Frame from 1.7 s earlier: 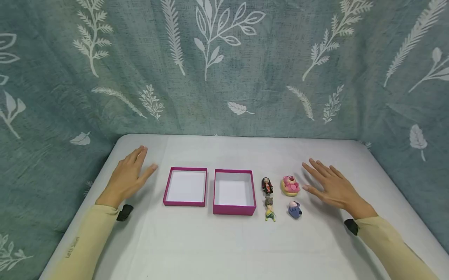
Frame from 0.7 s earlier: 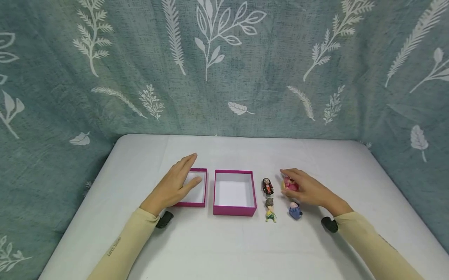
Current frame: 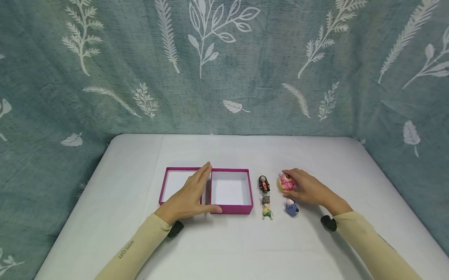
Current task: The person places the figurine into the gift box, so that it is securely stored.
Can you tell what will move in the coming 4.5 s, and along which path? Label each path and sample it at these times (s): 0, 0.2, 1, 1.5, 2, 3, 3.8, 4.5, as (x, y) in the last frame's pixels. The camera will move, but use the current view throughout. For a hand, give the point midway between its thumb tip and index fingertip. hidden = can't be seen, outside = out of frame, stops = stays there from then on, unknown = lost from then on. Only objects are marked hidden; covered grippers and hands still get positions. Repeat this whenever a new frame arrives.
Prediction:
pink bear figurine on yellow base: (286, 183) (286, 183) (287, 183) (286, 180) (281, 172) (240, 177) (236, 183) (236, 184)
right hand: (286, 181) (287, 181) (286, 182) (287, 180) (282, 173) (241, 177) (238, 183) (238, 184)

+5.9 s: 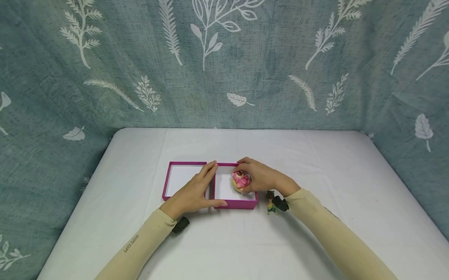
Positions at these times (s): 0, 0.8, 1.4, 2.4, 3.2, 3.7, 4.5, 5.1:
right hand: (242, 181) (243, 181) (242, 181) (242, 180) (248, 178) (283, 175) (295, 191) (296, 196)

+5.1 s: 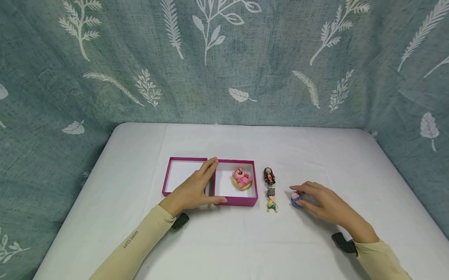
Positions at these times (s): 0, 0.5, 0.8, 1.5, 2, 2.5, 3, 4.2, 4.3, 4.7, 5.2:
blue and pink figurine: (297, 200) (297, 199) (297, 200) (299, 200) (298, 200) (298, 198) (291, 192) (243, 177) (241, 177) (235, 180) (236, 183)
right hand: (297, 193) (296, 197) (297, 197) (298, 199) (297, 199) (297, 197) (291, 191) (246, 176) (243, 176) (239, 180) (240, 184)

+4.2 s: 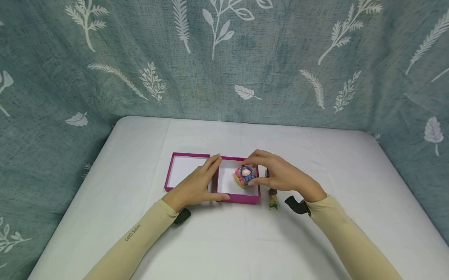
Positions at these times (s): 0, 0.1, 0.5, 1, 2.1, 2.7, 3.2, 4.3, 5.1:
blue and pink figurine: (247, 174) (245, 175) (239, 177) (239, 181) (240, 187) (242, 190) stops
right hand: (249, 174) (247, 174) (242, 177) (242, 181) (245, 187) (247, 190) stops

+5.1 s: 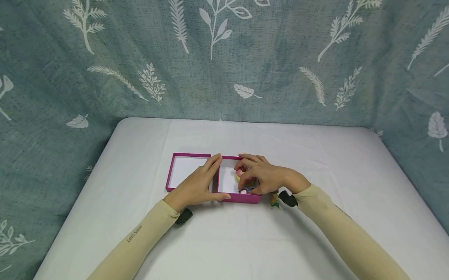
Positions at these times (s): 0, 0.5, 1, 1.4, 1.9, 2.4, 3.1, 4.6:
black-haired figurine in dark robe: hidden (273, 174) (273, 174) (273, 174) (270, 174) (271, 173) (271, 172) (268, 164)
right hand: (249, 191) (259, 179) (283, 170) (282, 179) (278, 173) (274, 172) (273, 171) (269, 165)

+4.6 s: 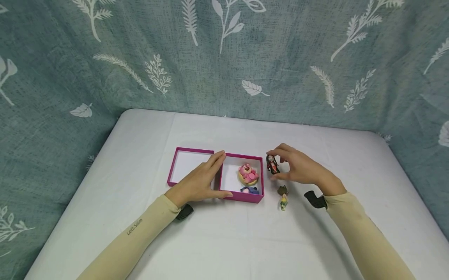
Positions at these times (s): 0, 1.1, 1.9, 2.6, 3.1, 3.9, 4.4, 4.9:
black-haired figurine in dark robe: (272, 164) (240, 167) (229, 169) (227, 172) stops
right hand: (273, 165) (243, 168) (232, 169) (231, 171) (231, 172) (232, 172) (236, 176) (236, 177)

